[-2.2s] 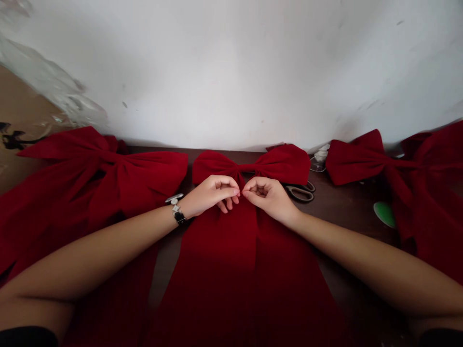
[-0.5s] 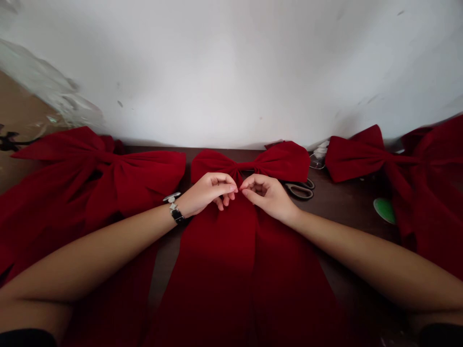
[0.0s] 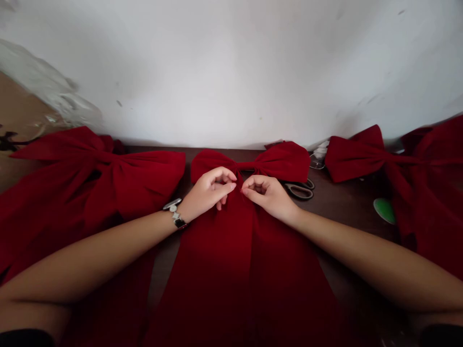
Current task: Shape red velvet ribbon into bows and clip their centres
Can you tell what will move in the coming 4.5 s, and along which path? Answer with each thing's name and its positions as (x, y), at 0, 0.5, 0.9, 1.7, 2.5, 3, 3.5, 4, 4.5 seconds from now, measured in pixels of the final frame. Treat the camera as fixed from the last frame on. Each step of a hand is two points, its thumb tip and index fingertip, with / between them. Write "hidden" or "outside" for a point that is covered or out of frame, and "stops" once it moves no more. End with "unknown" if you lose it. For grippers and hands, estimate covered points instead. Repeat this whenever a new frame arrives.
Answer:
left hand: (237, 186)/(236, 186) (236, 194)/(237, 196) (236, 194)/(237, 197) (236, 194)/(237, 196) (235, 192)/(236, 195) (234, 192)/(236, 195) (232, 187)/(239, 181) (239, 192)/(239, 196) (239, 192)/(238, 197)

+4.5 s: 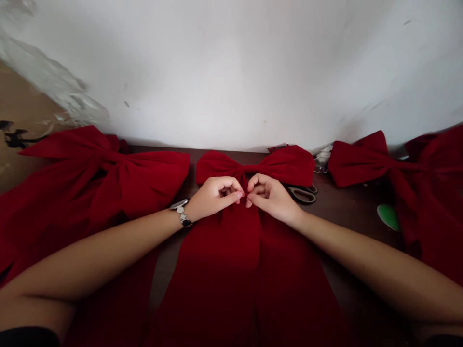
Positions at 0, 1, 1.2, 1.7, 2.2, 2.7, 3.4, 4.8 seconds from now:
right hand: (247, 199)/(251, 192) (245, 199)/(245, 196) (244, 196)/(246, 196) (248, 197)/(247, 193) (247, 198)/(250, 198) (247, 197)/(249, 199) (246, 195)/(245, 199) (250, 179)/(245, 178)

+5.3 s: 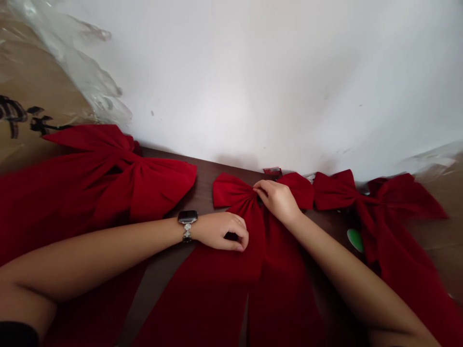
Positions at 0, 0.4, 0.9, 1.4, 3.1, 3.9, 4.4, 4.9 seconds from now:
red velvet bow with metal clip: (258, 199) (258, 198) (258, 197) (255, 200) (265, 198) (316, 230) (305, 219) (295, 208)
needle with red thread: hidden hidden hidden hidden hidden hidden (335, 269) (315, 234)
left hand: (246, 251)/(242, 255) (246, 251)/(241, 255) (246, 234)/(244, 237) (242, 213)/(239, 217) (265, 197)/(265, 191) (313, 205)/(313, 213) unknown

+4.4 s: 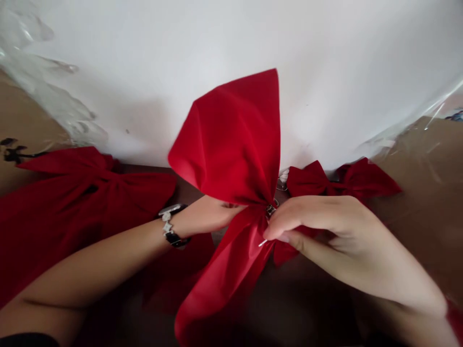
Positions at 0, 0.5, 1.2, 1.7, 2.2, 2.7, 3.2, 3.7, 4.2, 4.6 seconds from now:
red velvet bow with metal clip: (246, 208) (235, 201) (233, 203) (227, 203) (221, 218) (222, 225) (226, 224) (230, 229) stops
needle with red thread: (263, 242) (253, 218) hidden hidden hidden hidden hidden hidden hidden hidden
right hand: (283, 232)/(272, 247) (258, 219)/(255, 223) (267, 192)/(265, 197) (236, 184)/(241, 187) (228, 203)/(231, 208) (224, 210)/(230, 214) (230, 204)/(236, 210) (231, 209)/(238, 215) (231, 214)/(236, 219) (231, 213)/(238, 219)

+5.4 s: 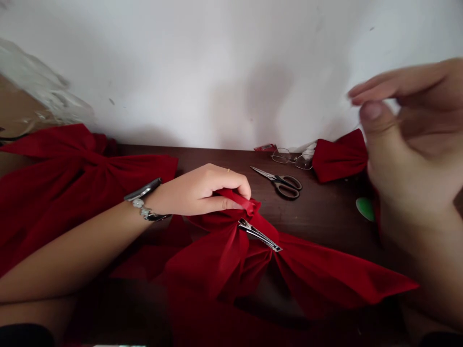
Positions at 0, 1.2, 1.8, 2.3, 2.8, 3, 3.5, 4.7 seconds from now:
red velvet bow with metal clip: (250, 236) (247, 249) (247, 223) (252, 211) (237, 206) (232, 200) (232, 208) (236, 207)
left hand: (244, 204)/(242, 208) (255, 211)/(239, 196) (240, 173)/(215, 179) (249, 208)/(250, 186) (243, 199)/(226, 160) (239, 197)/(227, 156) (248, 211)/(233, 160) (234, 203)/(245, 213)
right hand: (356, 117)/(342, 110) (250, 213)/(246, 223) (244, 199)/(247, 201) (256, 182)/(254, 185) (248, 184)/(247, 188) (259, 173)/(258, 177) (244, 192)/(243, 197) (256, 190)/(254, 197)

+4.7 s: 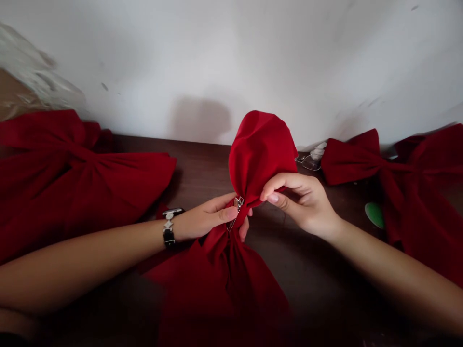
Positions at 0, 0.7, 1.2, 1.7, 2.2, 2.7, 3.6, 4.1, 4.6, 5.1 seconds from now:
red velvet bow with metal clip: (241, 212) (238, 206) (233, 196) (233, 199) (239, 209) (239, 216) stops
left hand: (239, 208)/(249, 218) (242, 204)/(248, 206) (232, 186)/(244, 194) (232, 191)/(249, 202) (241, 211)/(254, 211) (241, 211)/(257, 220) (241, 207)/(257, 222) (237, 201)/(250, 229) (239, 202)/(250, 229) (241, 204)/(253, 199)
right hand: (265, 195)/(263, 203) (268, 184)/(267, 188) (273, 181)/(269, 184) (268, 186)/(266, 194) (266, 189)/(267, 200) (268, 190)/(270, 201) (261, 194)/(258, 202) (258, 191)/(257, 202) (260, 187)/(261, 189) (263, 186)/(267, 190)

